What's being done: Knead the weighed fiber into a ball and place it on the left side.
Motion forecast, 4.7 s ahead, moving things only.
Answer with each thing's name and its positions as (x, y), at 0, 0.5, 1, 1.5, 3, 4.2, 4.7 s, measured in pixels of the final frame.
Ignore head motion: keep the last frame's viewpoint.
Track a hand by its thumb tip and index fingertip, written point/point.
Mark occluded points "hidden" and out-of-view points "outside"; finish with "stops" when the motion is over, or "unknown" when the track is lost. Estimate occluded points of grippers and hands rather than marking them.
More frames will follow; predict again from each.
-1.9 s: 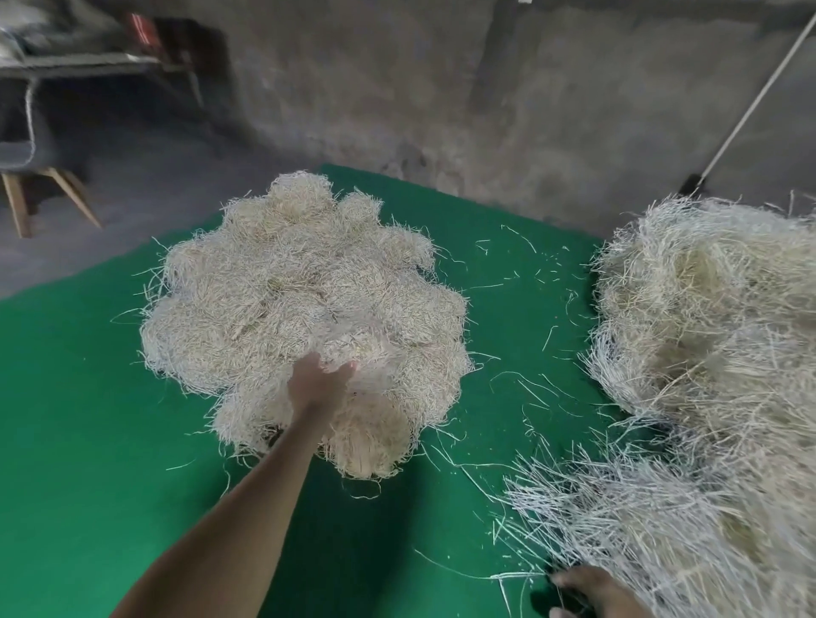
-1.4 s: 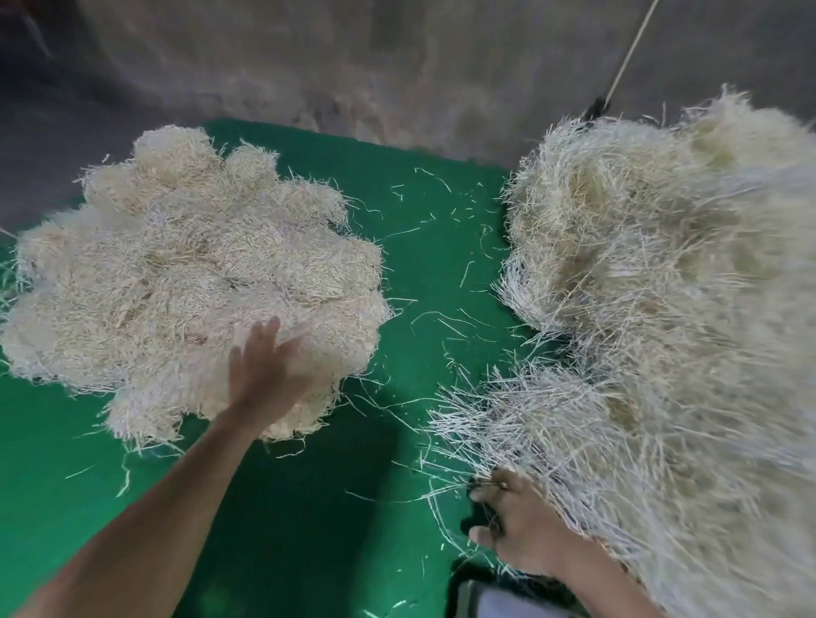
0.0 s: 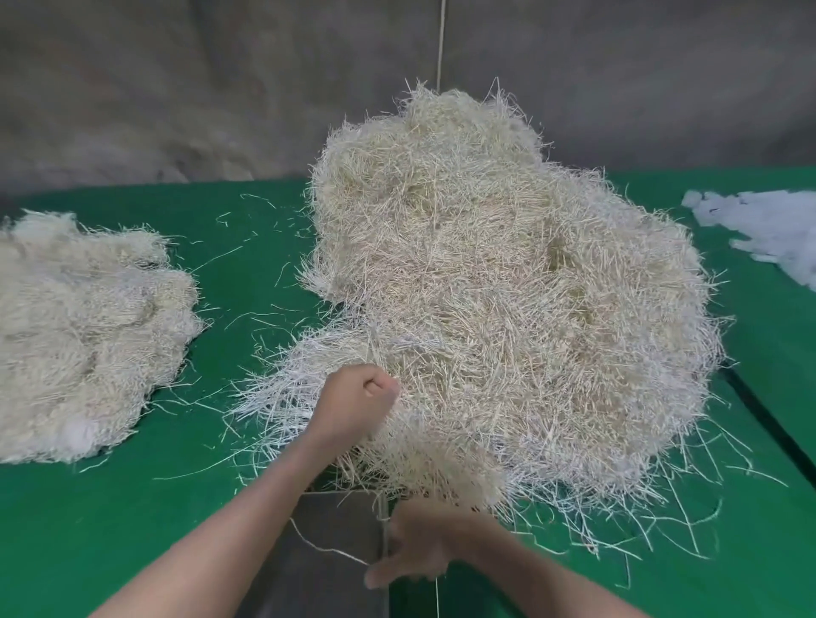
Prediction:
clump of pale fiber: hidden hidden (436, 318) (421, 271) (384, 246) (310, 200) (388, 274)
left hand: (386, 395)/(387, 406) (392, 379)/(399, 386) (371, 325)/(362, 296) (416, 272)/(414, 266) (392, 254)/(391, 248) (307, 195)/(304, 189) (367, 288)/(360, 287)
right hand: (368, 578)/(407, 565) (388, 444)/(397, 461) (464, 316)/(458, 285) (461, 317)/(466, 252) (430, 298)/(432, 288) (352, 355)/(366, 301) (424, 295)/(422, 274)

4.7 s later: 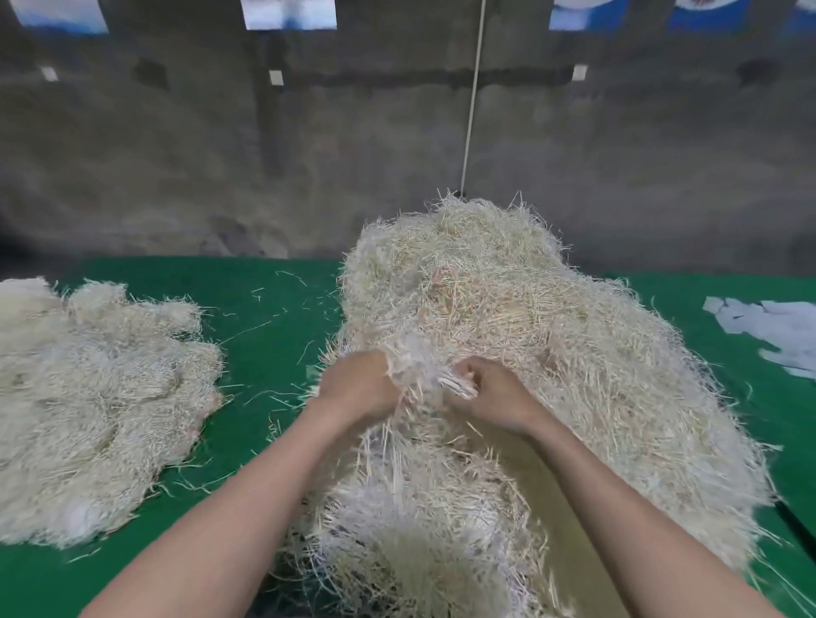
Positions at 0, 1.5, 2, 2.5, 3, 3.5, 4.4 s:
clump of pale fiber: (411, 376) (384, 310) (371, 269) (428, 383) (357, 308) (335, 268) (290, 428)
left hand: (389, 388)/(382, 387) (395, 329)/(392, 329) (394, 270)/(383, 259) (420, 418)/(414, 389) (379, 322)/(376, 328) (367, 291)/(337, 290) (334, 426)/(345, 430)
right hand: (446, 401)/(445, 378) (492, 443)/(500, 396) (473, 450)/(492, 393) (470, 366)/(455, 345) (484, 422)/(487, 416) (426, 317)/(450, 281) (323, 404)/(302, 431)

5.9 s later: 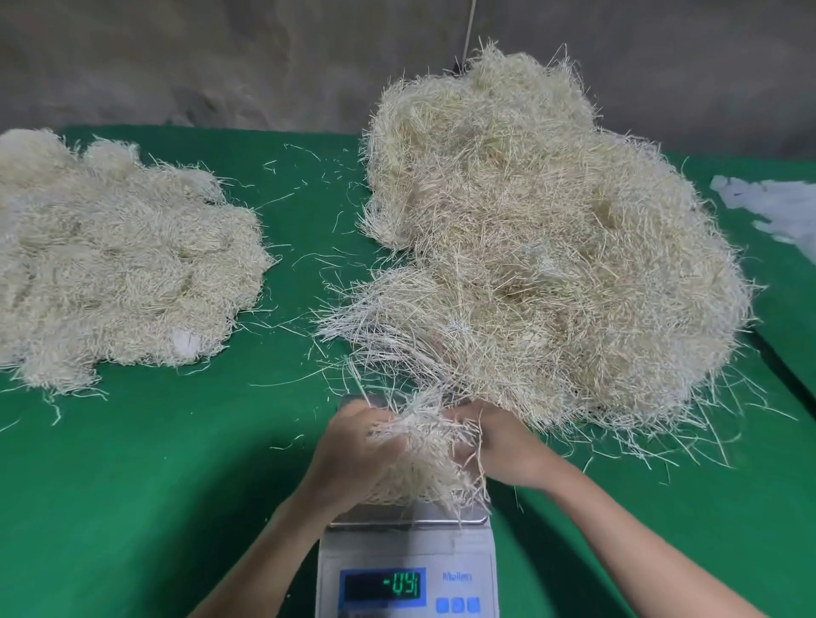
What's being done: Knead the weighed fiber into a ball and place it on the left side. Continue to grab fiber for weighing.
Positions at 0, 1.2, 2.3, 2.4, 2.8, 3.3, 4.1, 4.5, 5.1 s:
clump of pale fiber: (423, 452) (414, 454) (402, 461) (397, 455) (426, 332) (518, 226) (511, 225) (504, 224) (490, 202)
left hand: (410, 433)/(398, 410) (354, 380)/(368, 371) (382, 421)/(387, 407) (383, 420)/(381, 399) (421, 283)/(433, 295) (488, 177)/(430, 203) (474, 205)/(497, 215) (466, 197)/(461, 196) (455, 190)/(476, 207)
right hand: (447, 447)/(435, 407) (509, 374)/(471, 349) (413, 502)/(390, 383) (408, 479)/(384, 398) (427, 349)/(404, 287) (561, 185)/(494, 206) (499, 206)/(496, 222) (492, 197)/(501, 165) (492, 227)/(479, 240)

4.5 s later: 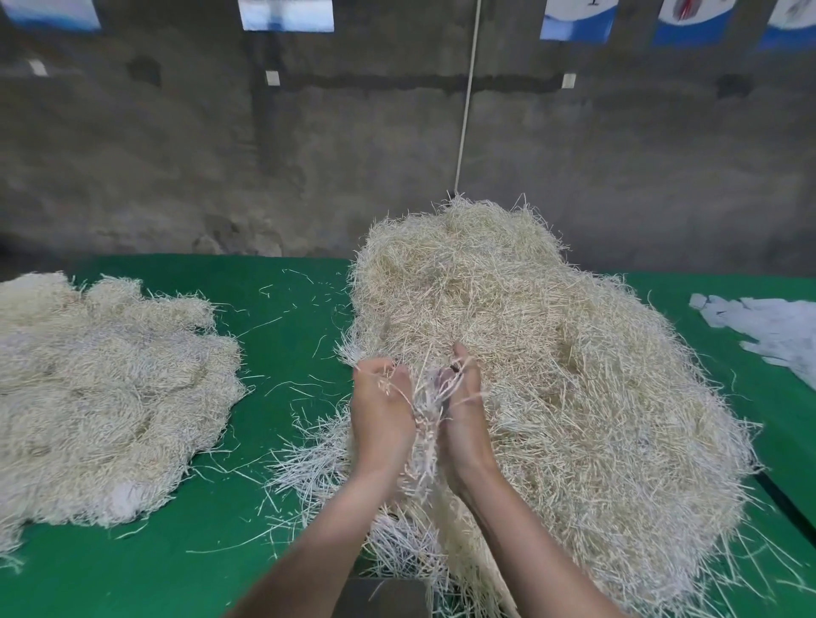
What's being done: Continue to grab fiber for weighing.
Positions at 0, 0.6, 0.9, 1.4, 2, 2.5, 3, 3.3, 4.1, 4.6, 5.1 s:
clump of pale fiber: (426, 408) (412, 385) (420, 388) (424, 388) (416, 393) (421, 420) (415, 396) (399, 392) (413, 404) (428, 416) (417, 442)
left hand: (404, 363)/(400, 360) (395, 354)/(416, 371) (403, 366)/(422, 376) (398, 340)/(416, 355) (399, 383)/(413, 397) (415, 360)/(385, 365) (392, 357)/(413, 378) (385, 350)/(404, 372) (378, 365)/(426, 388) (410, 378)/(430, 397) (408, 401)/(412, 396)
right hand: (425, 368)/(434, 335) (426, 397)/(410, 415) (423, 391)/(403, 410) (446, 336)/(429, 337) (417, 390)/(409, 430) (431, 357)/(431, 364) (406, 376)/(419, 391) (396, 387)/(391, 353) (430, 381)/(425, 386) (435, 368)/(434, 411) (427, 372)/(425, 386)

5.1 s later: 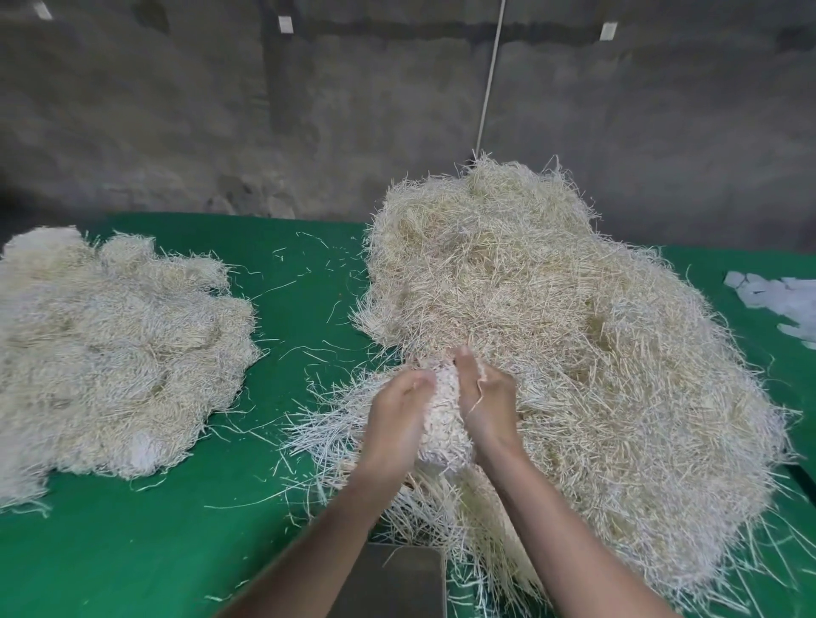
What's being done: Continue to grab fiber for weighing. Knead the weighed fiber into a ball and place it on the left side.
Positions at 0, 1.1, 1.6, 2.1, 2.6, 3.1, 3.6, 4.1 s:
clump of pale fiber: (442, 414) (227, 373) (111, 310) (121, 331) hidden hidden hidden hidden
clump of pale fiber: hidden hidden hidden hidden hidden hidden (630, 363) (548, 327)
left hand: (436, 372)/(439, 367) (224, 383)/(221, 360) (102, 304)/(61, 305) (168, 355)/(159, 338) (214, 361)/(212, 371) (431, 399)/(440, 394) (563, 386)/(580, 388) (545, 317)/(536, 313)
right hand: (457, 343)/(451, 357) (193, 361)/(239, 345) (265, 428)/(262, 420) (293, 463)/(299, 448) (326, 444)/(324, 435) (500, 424)/(487, 409) (612, 368)/(646, 356) (554, 352)/(566, 324)

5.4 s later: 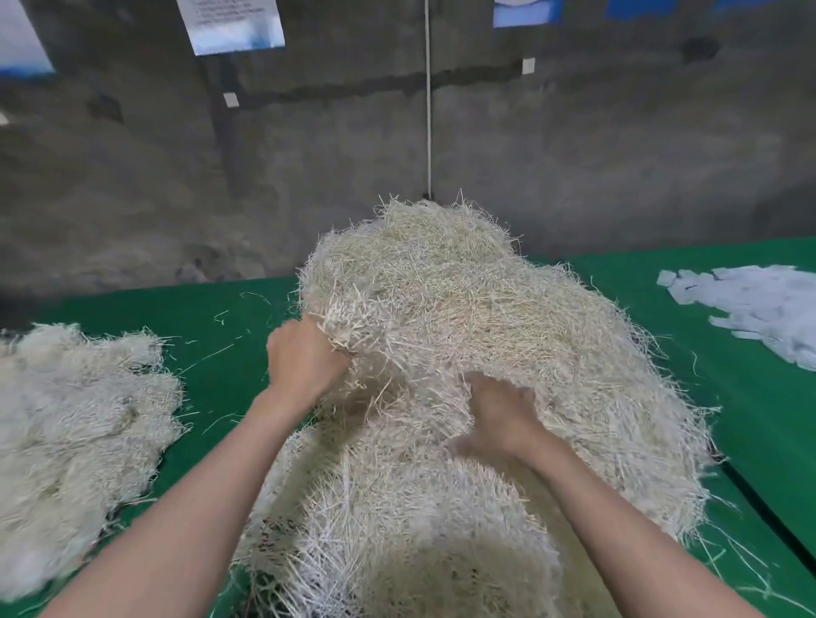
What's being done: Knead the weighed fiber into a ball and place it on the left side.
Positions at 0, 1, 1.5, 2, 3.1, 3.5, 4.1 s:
clump of pale fiber: (351, 329) (329, 336) (329, 328) (304, 331) (369, 361) (300, 352) (313, 322)
left hand: (321, 357)/(322, 361) (351, 341)/(338, 355) (336, 297)/(348, 308) (320, 309)/(327, 304) (384, 356)/(376, 353) (313, 346)/(315, 334) (332, 318)/(334, 309)
right hand: (445, 443)/(462, 371) (476, 435)/(483, 396) (409, 419)/(411, 415) (404, 421)/(411, 338) (425, 332)/(431, 321) (506, 449)/(491, 409) (418, 438)/(409, 412)

